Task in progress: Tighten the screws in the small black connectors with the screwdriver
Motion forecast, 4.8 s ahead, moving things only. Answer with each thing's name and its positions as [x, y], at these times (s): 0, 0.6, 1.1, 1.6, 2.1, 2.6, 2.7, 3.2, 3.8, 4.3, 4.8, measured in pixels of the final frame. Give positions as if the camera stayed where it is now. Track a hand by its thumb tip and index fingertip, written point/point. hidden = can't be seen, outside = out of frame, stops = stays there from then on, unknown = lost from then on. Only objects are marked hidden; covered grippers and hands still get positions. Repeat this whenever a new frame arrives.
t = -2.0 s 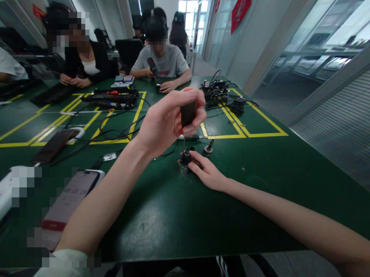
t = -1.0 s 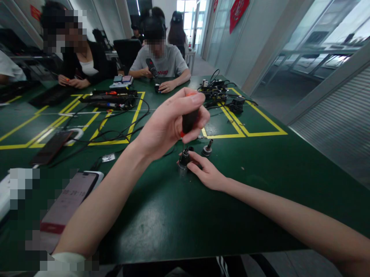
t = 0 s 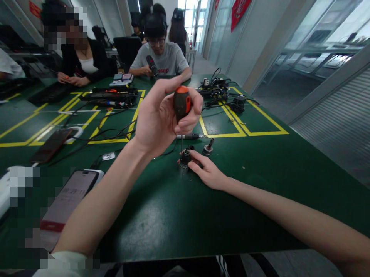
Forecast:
orange and black screwdriver: [182, 117] [184, 121] [186, 123] [188, 124] [187, 122] [185, 121] [184, 122] [179, 123] [183, 121] [187, 121] [183, 119]
left hand: [185, 68]/[197, 113] [196, 75]/[204, 109] [205, 89]/[197, 105] [205, 84]/[198, 114] [193, 82]/[197, 110] [193, 83]/[195, 108] [199, 78]/[196, 105] [200, 73]/[200, 112] [195, 66]/[197, 119] [198, 75]/[201, 104] [194, 82]/[195, 109]

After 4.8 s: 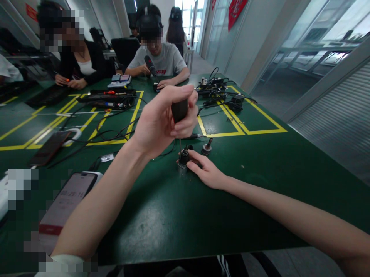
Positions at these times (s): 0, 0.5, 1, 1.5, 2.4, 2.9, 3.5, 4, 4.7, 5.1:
left hand: [190, 81]/[191, 108] [185, 80]/[190, 104] [189, 86]/[186, 106] [187, 84]/[188, 104] [184, 74]/[194, 106] [181, 70]/[191, 110] [184, 70]/[191, 113] [182, 53]/[191, 115] [185, 71]/[191, 114] [190, 61]/[197, 110]

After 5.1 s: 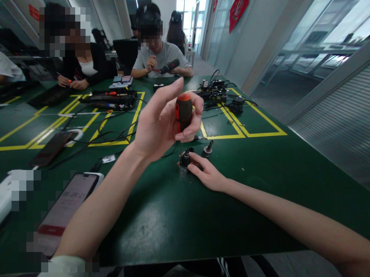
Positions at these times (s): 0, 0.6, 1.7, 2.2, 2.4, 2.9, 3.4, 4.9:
left hand: [193, 69]/[200, 116] [201, 73]/[205, 118] [193, 62]/[202, 121] [191, 61]/[199, 120] [200, 66]/[195, 121] [191, 60]/[194, 124] [206, 63]/[198, 127] [205, 113]/[223, 94]

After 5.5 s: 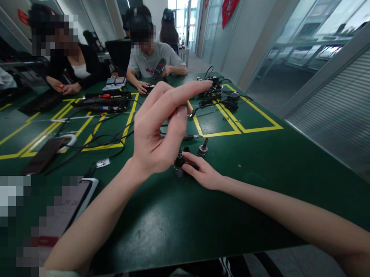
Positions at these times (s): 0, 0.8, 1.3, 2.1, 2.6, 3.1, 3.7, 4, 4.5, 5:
left hand: [189, 109]/[218, 90] [178, 67]/[200, 108] [192, 77]/[187, 110] [184, 84]/[181, 109] [179, 76]/[186, 107] [172, 61]/[187, 108] [174, 72]/[187, 108] [181, 73]/[190, 104] [187, 83]/[184, 108] [189, 88]/[185, 106]

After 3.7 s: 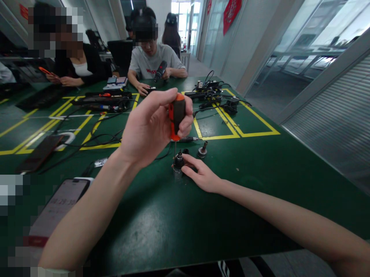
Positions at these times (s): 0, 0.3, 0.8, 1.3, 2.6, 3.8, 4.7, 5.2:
left hand: [179, 77]/[190, 112] [185, 79]/[192, 108] [191, 88]/[186, 111] [192, 92]/[188, 110] [196, 87]/[187, 112] [191, 85]/[190, 105] [188, 70]/[198, 119] [186, 69]/[194, 114]

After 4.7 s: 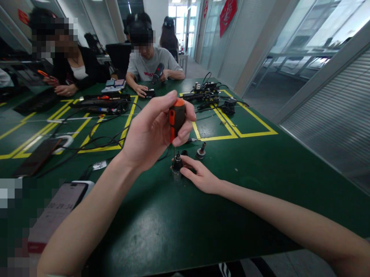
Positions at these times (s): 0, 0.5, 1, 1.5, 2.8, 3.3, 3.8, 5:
left hand: [182, 74]/[194, 121] [181, 73]/[190, 116] [199, 98]/[184, 118] [189, 92]/[188, 127] [181, 92]/[188, 120] [178, 86]/[192, 116] [185, 86]/[192, 110] [194, 94]/[184, 111]

